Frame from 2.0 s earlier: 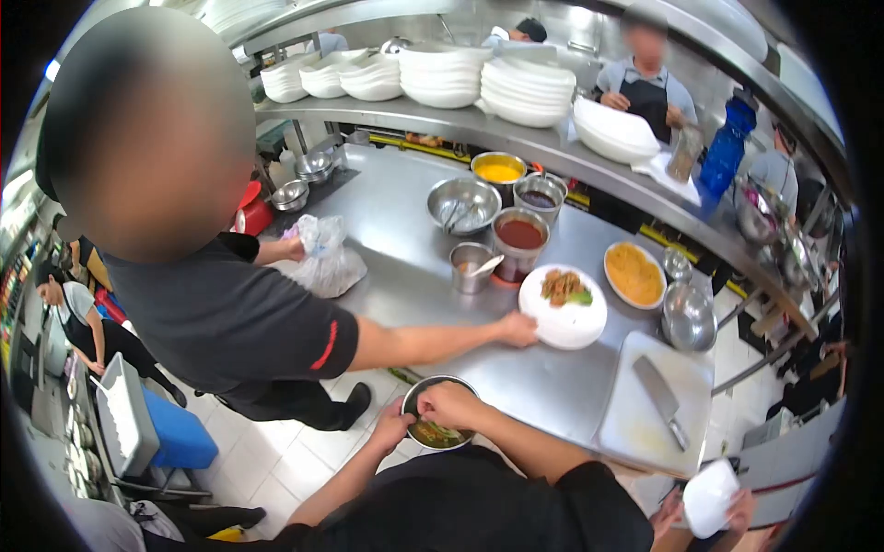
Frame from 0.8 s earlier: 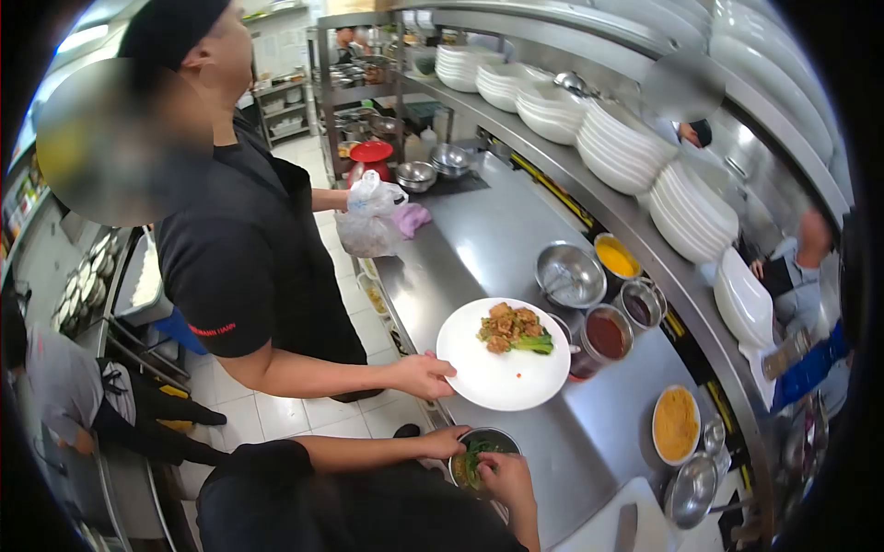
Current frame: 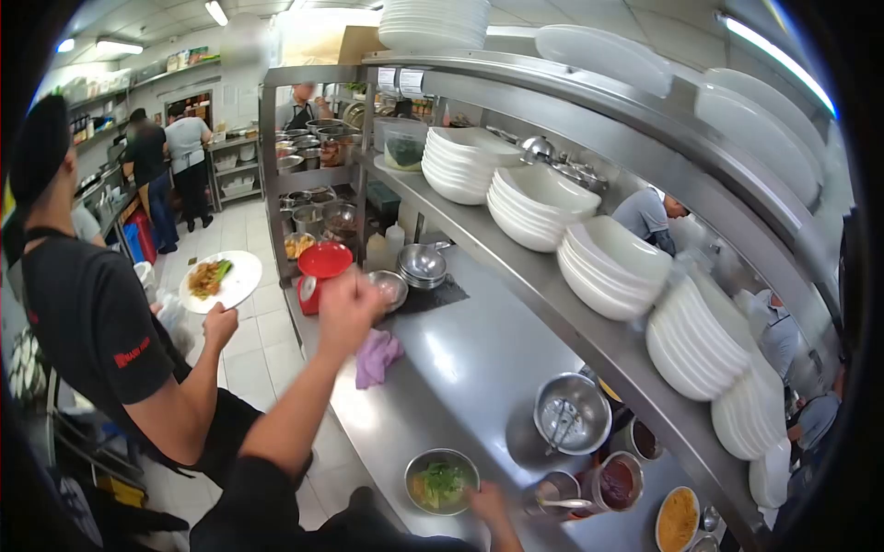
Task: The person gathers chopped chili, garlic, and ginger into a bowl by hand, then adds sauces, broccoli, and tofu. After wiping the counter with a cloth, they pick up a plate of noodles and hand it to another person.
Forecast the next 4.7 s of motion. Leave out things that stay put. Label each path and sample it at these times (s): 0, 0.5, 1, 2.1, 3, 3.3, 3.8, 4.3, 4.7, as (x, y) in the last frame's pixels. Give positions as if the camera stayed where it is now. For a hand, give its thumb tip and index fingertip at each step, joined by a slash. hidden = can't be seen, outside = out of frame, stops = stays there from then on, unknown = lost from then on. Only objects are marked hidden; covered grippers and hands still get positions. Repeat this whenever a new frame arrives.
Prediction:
steel bowl of chopped greens: (442, 482) (431, 458) (428, 460) (450, 482) (476, 548) (453, 487) (473, 441) stops
round white plate: hidden outside outside hidden (459, 523) (445, 477) (467, 466) stops
purple cloth: (377, 357) (377, 357) (377, 357) (377, 357) (377, 357) (377, 357) (376, 354) (384, 457) (442, 524)
left hand: (381, 282)/(369, 299) outside outside (268, 25)/(250, 9) (411, 502)/(413, 503) (391, 475)/(397, 471) (398, 358)/(401, 339) (385, 486)/(404, 479) (440, 548)/(464, 538)
right hand: (466, 489)/(469, 487) (451, 468)/(455, 463) (446, 461)/(454, 463) (477, 509)/(479, 506) outside (468, 528)/(467, 528) (369, 445)/(372, 439) (385, 469)/(388, 466) (444, 550)/(445, 542)

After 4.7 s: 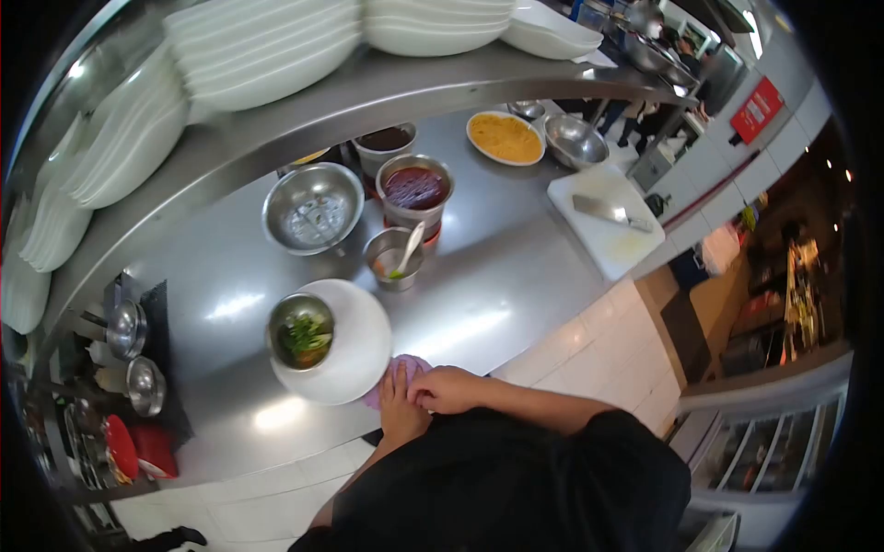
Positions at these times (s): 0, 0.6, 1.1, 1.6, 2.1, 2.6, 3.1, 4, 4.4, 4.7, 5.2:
purple cloth: (396, 381) (534, 263) (553, 264) (571, 278) (569, 272) (567, 272) (528, 324) (492, 240) (469, 191) (474, 165) (515, 168)
plate of yellow noodles: (504, 138) (504, 138) (504, 138) (512, 141) (531, 161) (428, 193) (188, 307) (224, 293) stops
left hand: (425, 391)/(416, 366) (509, 261)/(506, 265) (510, 164)/(501, 173) (513, 162)/(510, 161) (518, 193)/(511, 188) (381, 261)/(382, 242) (187, 338)/(185, 323) (310, 277)/(302, 266) (493, 188)/(479, 170) (486, 143)/(476, 135) (523, 165)/(518, 158)
right hand: (424, 399)/(415, 395) (532, 247)/(531, 236) (554, 248)/(553, 241) (573, 266)/(572, 256) (569, 260)/(568, 249) (564, 261)/(564, 251) (521, 321)/(517, 310) (483, 225)/(479, 215) (575, 223)/(568, 222) (597, 147)/(593, 146) (542, 105)/(541, 106)

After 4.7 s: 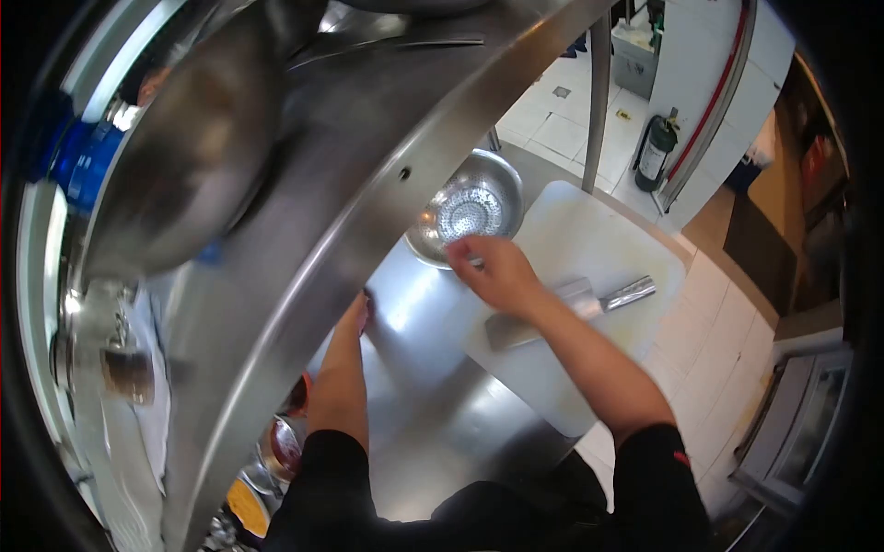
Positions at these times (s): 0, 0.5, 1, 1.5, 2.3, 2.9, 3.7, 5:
purple cloth: (365, 310) (404, 297) hidden hidden (319, 254) (356, 293) (430, 364) (444, 291)
small empty steel bowl: hidden hidden hidden hidden (523, 209) (691, 361) outside (749, 468)
left hand: (359, 279)/(344, 273) (401, 304)/(396, 287) (376, 300)/(359, 288) (342, 288)/(325, 281) (336, 236)/(325, 232) (421, 173)/(427, 161) (450, 374)/(455, 359) (448, 271)/(454, 263)
right hand: (456, 259)/(453, 254) (394, 164)/(398, 160) (358, 202)/(363, 198) (363, 192)/(364, 191) (571, 186)/(572, 189) (714, 363)/(711, 351) outside (752, 484)/(754, 470)

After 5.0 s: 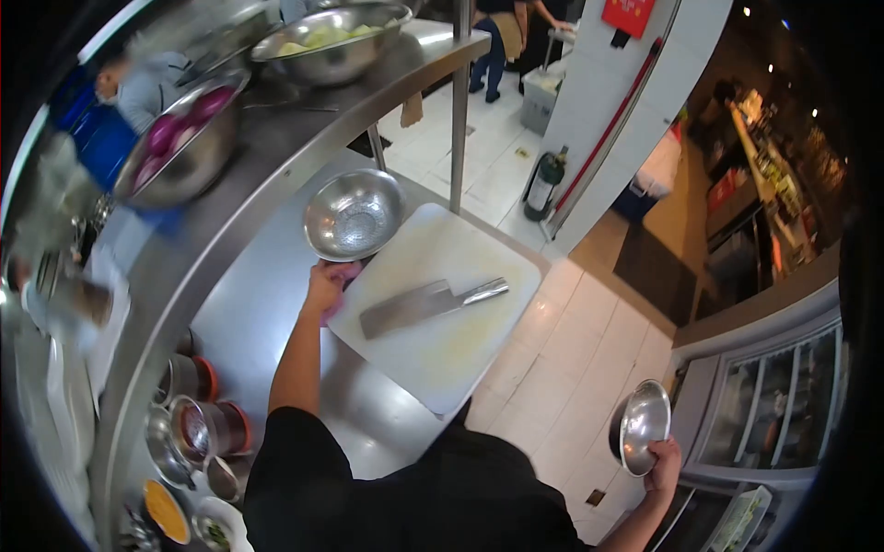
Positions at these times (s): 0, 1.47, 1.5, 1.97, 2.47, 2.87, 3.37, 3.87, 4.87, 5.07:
purple cloth: (333, 288) hidden hidden hidden hidden hidden hidden hidden (325, 398) (325, 398)
small empty steel bowl: (642, 428) (648, 472) (652, 480) outside hidden outside hidden hidden hidden hidden
left hand: (336, 271)/(342, 265) (579, 344)/(578, 336) (599, 359)/(596, 354) (612, 412)/(606, 413) (725, 463)/(722, 463) (662, 478)/(656, 478) (669, 500)/(663, 496) unknown
right hand: (652, 440)/(649, 428) (650, 490)/(645, 486) (653, 498)/(648, 494) outside outside outside outside unknown

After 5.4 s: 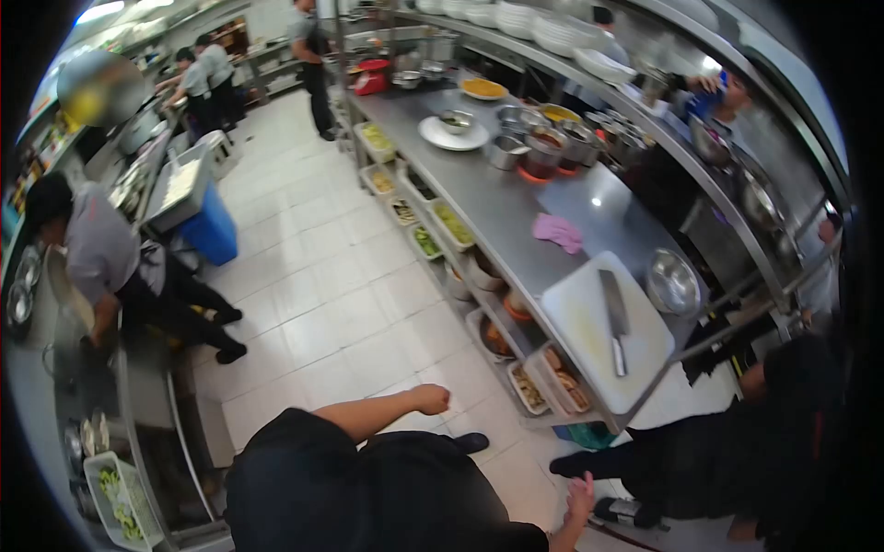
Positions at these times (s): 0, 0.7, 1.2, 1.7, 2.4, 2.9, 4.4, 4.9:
knotted brown towel: hidden (792, 291) (784, 312) (765, 288) (785, 294) (782, 294) (775, 306) (780, 322)
left hand: (447, 406)/(443, 403) (778, 315)/(770, 284) (766, 328)/(764, 316) (748, 315)/(745, 308) (781, 279)/(776, 273) (777, 288)/(774, 288) (758, 316)/(754, 316) (727, 401)/(723, 405)
right hand: (569, 482)/(581, 475) (606, 538)/(607, 550) (787, 350)/(792, 334) (759, 326)/(753, 326) (770, 325)/(769, 314) (780, 331)/(784, 325) (651, 484)/(649, 486) (594, 519)/(595, 522)

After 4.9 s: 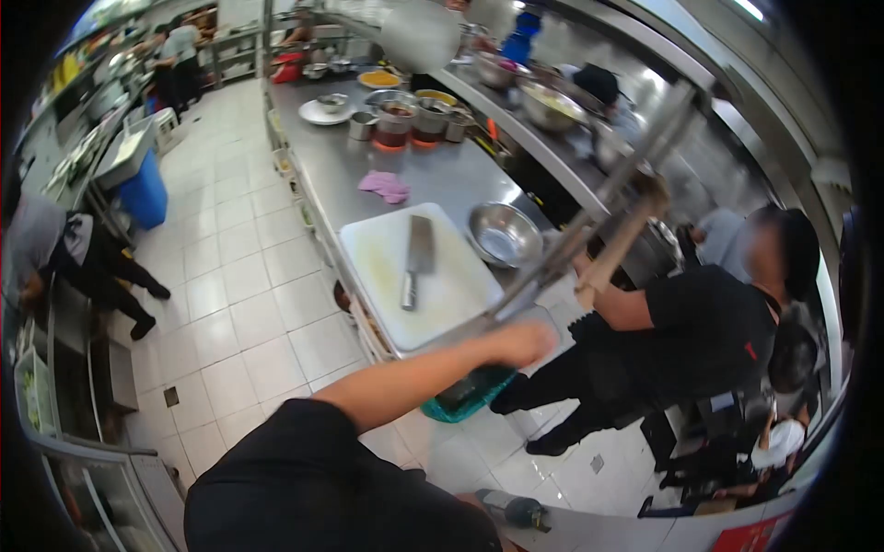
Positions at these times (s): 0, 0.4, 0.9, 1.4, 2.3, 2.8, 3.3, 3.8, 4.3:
purple cloth: (384, 186) (384, 186) (384, 186) (384, 186) (384, 186) (384, 186) (389, 188) (352, 129) (320, 77)
left hand: (542, 343)/(538, 349) (208, 372)/(205, 379) (96, 259)/(106, 274) (152, 104)/(162, 117) (177, 79)/(180, 86) (190, 78)/(187, 83) (243, 128)/(242, 133) (244, 128)/(245, 135) (236, 141)/(233, 142)
right hand: (442, 498)/(444, 503) (365, 420)/(378, 428) (303, 337)/(309, 340) (262, 216)/(266, 217) (260, 233)/(272, 242) (321, 189)/(322, 196) (389, 192)/(392, 197) (342, 166)/(348, 166) (288, 97)/(291, 101)

